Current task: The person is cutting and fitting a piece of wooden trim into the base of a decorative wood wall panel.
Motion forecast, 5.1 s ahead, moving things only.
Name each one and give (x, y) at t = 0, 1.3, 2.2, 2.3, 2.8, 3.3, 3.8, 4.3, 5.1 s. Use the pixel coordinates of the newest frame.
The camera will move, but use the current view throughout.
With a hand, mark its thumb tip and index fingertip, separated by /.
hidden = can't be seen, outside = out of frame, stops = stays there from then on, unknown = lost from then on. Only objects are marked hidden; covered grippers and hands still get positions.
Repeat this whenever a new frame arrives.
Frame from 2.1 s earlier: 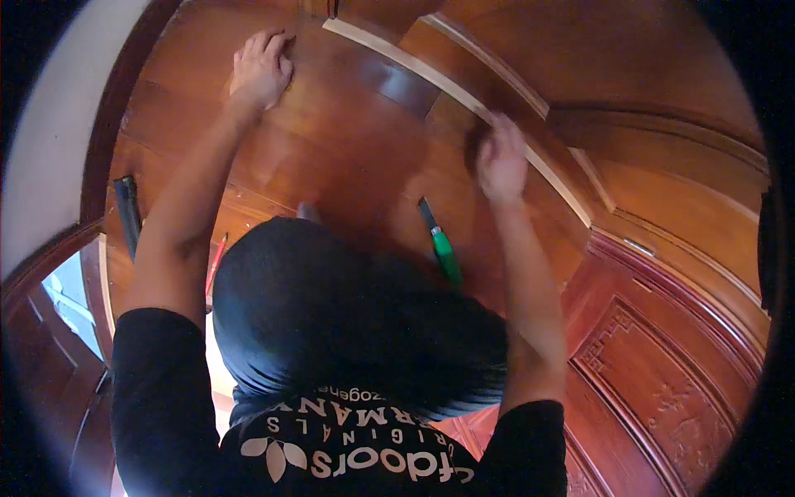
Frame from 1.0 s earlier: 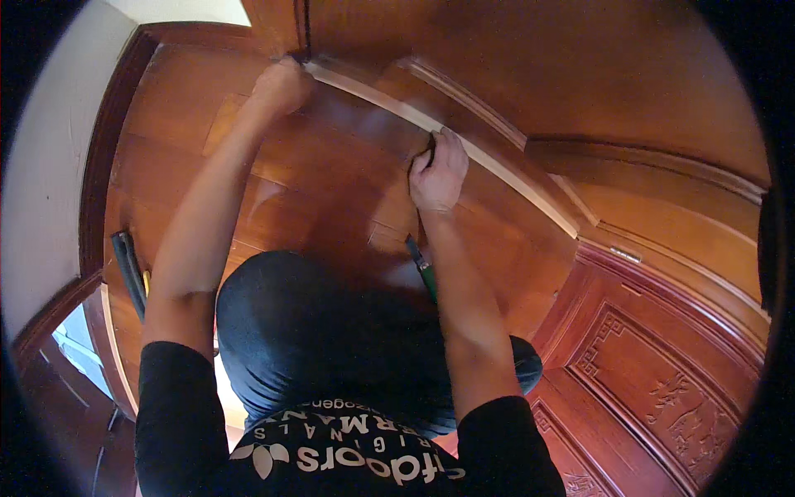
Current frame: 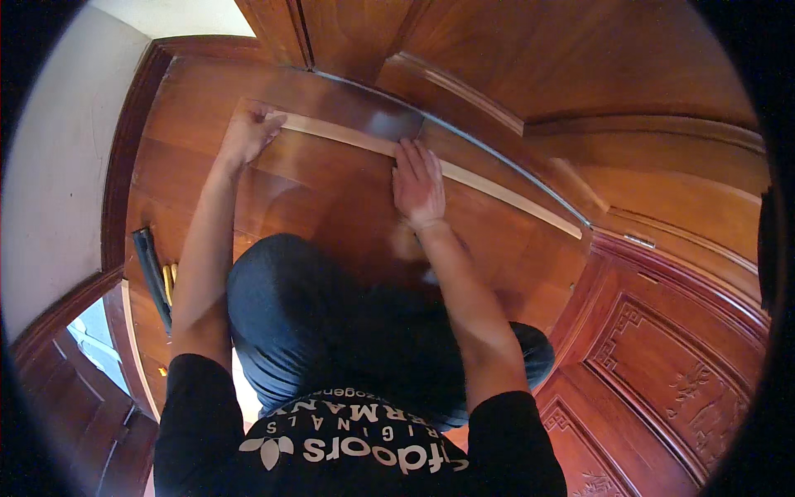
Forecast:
long pale wooden trim strip: (420, 159) (424, 162) (455, 137) (453, 133) (453, 132) (450, 128) (462, 136) (491, 155) (457, 137)
left hand: (281, 115)/(278, 120) (237, 110)/(223, 88) (335, 129)/(347, 94) (342, 123)/(345, 89) (348, 117)/(347, 85) (346, 114)/(345, 84) (346, 115)/(345, 89) (326, 106)/(333, 79) (325, 120)/(335, 98)
right hand: (397, 169)/(400, 145) (386, 176)/(391, 145) (536, 199)/(546, 190) (533, 196)/(544, 186) (524, 186)/(544, 183) (515, 184)/(541, 185) (516, 187)/(544, 187) (559, 209)/(572, 220) (548, 207)/(557, 199)

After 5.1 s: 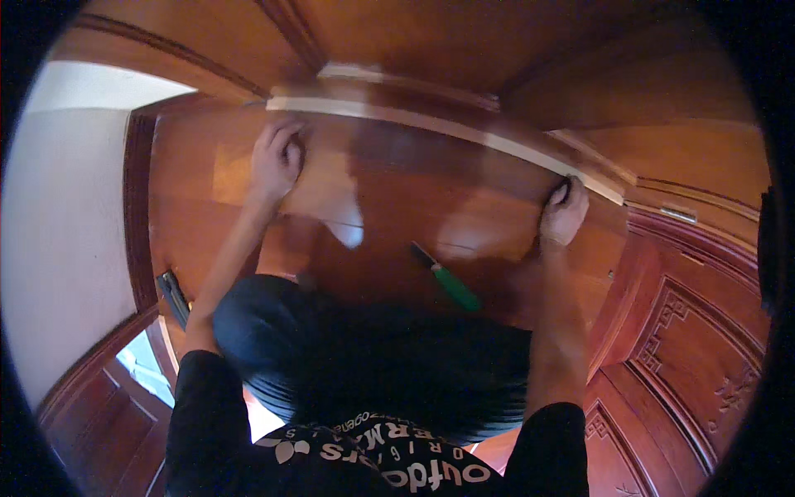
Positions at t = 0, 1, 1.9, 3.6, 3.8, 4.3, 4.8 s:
long pale wooden trim strip: (447, 127) (452, 127) (461, 126) (492, 138) (485, 142) stops
left hand: (296, 144)/(300, 120) (289, 125)/(293, 101) (276, 139)/(283, 115) (443, 163)/(453, 127) (446, 168)/(458, 132) (447, 168)/(454, 132) (451, 171)/(461, 131)
right hand: (564, 186)/(573, 175) (556, 183)/(564, 170) (551, 178)/(558, 161) (619, 193)/(614, 193) (621, 200)/(616, 196) (627, 201)/(622, 195) (630, 204)/(625, 198)

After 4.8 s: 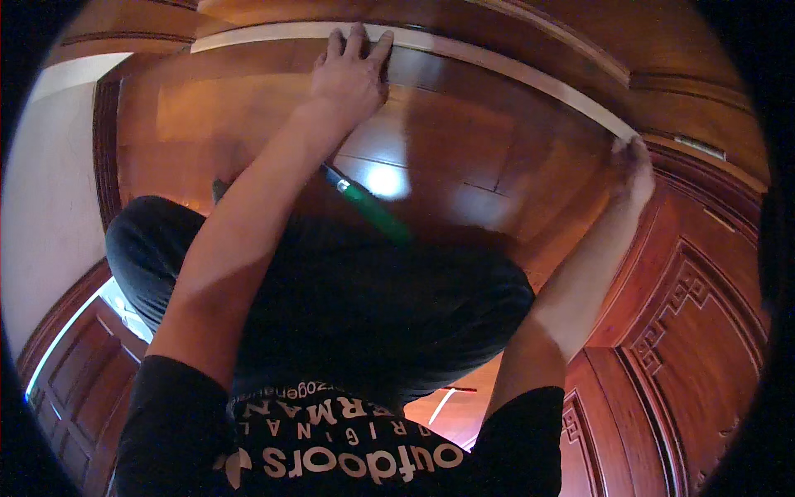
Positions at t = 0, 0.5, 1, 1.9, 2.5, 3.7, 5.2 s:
long pale wooden trim strip: (425, 41) (450, 43) (448, 38) (373, 27) (374, 26) (398, 37) (396, 82)
left hand: (378, 77)/(387, 31) (360, 74)/(375, 28) (354, 66)/(374, 23) (243, 59)/(226, 31) (234, 59)/(222, 35) (225, 47)/(218, 36) (215, 28)/(217, 21)
right hand: (638, 139)/(632, 133) (599, 124)/(615, 129) (547, 91)/(574, 89) (560, 102)/(570, 84) (561, 101)/(568, 85) (583, 107)/(608, 105) (612, 160)/(615, 147)

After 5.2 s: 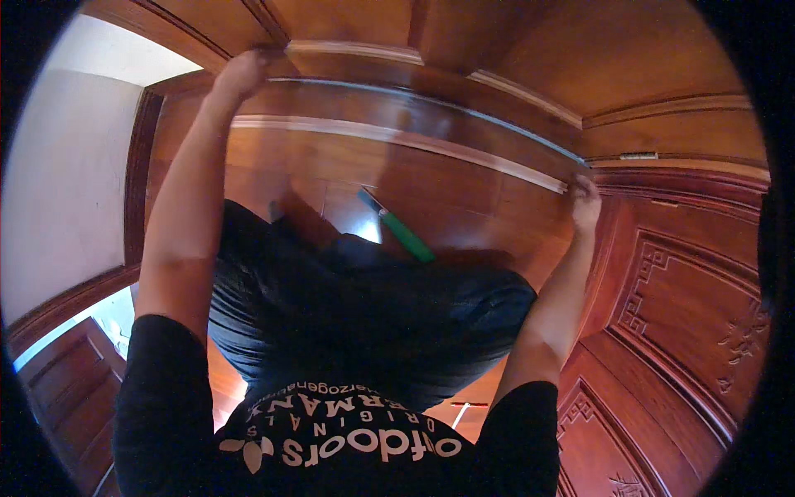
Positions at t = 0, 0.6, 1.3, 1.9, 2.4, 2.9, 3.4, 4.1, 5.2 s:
long pale wooden trim strip: (395, 137) (382, 136) (381, 137) (388, 134) (402, 133) (412, 124) (424, 111) (421, 103) (382, 94)
left hand: (257, 74)/(256, 68) (355, 135)/(359, 130) (352, 136)/(358, 132) (343, 133)/(349, 118) (344, 128)/(351, 119) (341, 127)/(365, 109) (318, 109)/(334, 92) (312, 103)/(328, 86) (284, 110)/(268, 86)
right hand: (565, 179)/(566, 169) (512, 166)/(511, 164) (519, 168)/(517, 163) (430, 174)/(432, 167) (431, 152)/(428, 139) (445, 145)/(451, 130) (461, 141)/(480, 128) (448, 136)/(485, 121) (473, 135)/(504, 120)

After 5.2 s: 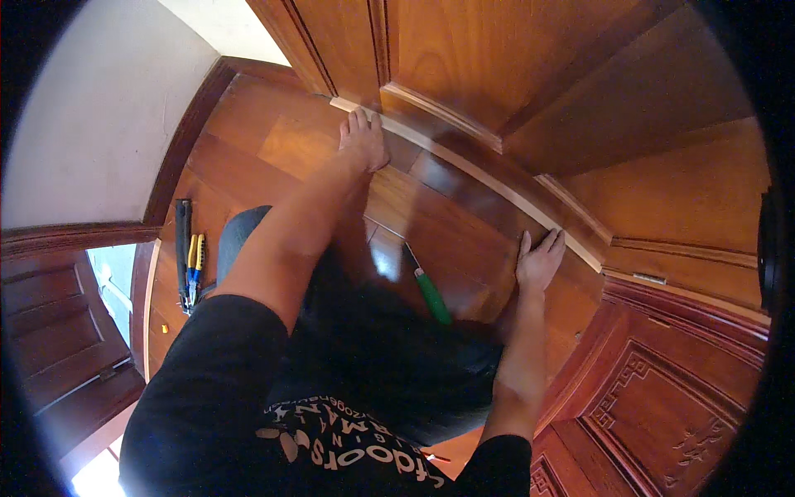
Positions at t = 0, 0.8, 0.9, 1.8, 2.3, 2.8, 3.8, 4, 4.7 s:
long pale wooden trim strip: (470, 168) (489, 180) (490, 182) (474, 164) (472, 168) (482, 175) (491, 182) (487, 177) (498, 185)
left hand: (379, 142)/(373, 112) (404, 172)/(428, 144) (401, 171)/(425, 143) (346, 129)/(353, 108) (362, 132)/(363, 107) (401, 165)/(419, 139) (425, 167)/(441, 146) (428, 167)/(441, 149) (417, 169)/(441, 144)
right hand: (529, 234)/(559, 230) (521, 228)/(550, 222) (518, 229)/(547, 221) (520, 224)/(538, 209) (523, 228)/(539, 214) (526, 231)/(543, 218) (550, 234)/(567, 229) (586, 257)/(591, 260) (595, 260)/(595, 271)

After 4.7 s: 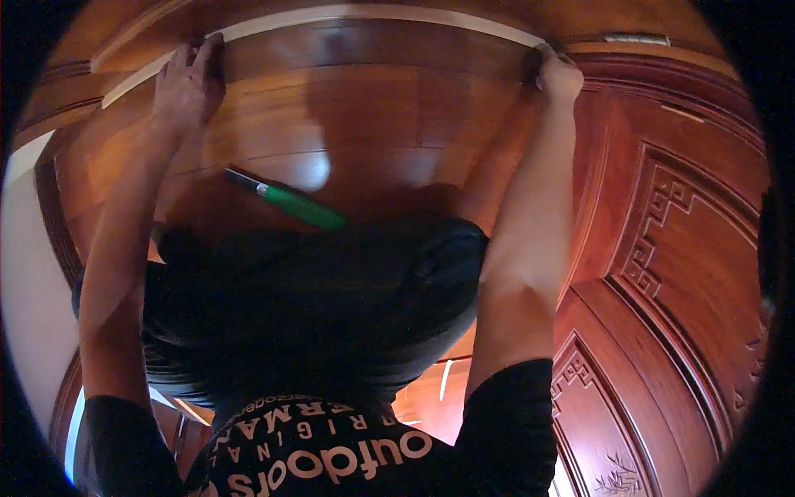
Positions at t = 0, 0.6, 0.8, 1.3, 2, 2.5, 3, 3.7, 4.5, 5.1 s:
long pale wooden trim strip: (323, 12) (307, 15) (297, 21) (218, 25) (215, 38) (171, 65) (141, 85) (152, 76) (133, 92) (138, 91)
left hand: (210, 76)/(213, 32) (220, 74)/(222, 33) (210, 76)/(202, 39) (137, 103)/(136, 89) (133, 117)/(123, 90) (135, 110)/(124, 90) (130, 108)/(122, 88) (134, 108)/(123, 90) (111, 120)/(95, 108) (93, 136)/(88, 122)
right hand: (539, 41)/(547, 56) (531, 42)/(550, 51) (535, 43)/(553, 54) (429, 9)/(448, 7) (400, 36)/(390, 8) (226, 71)/(208, 42) (164, 86)/(143, 72) (169, 86)/(160, 61) (171, 103)/(167, 67) (146, 111)/(135, 82)

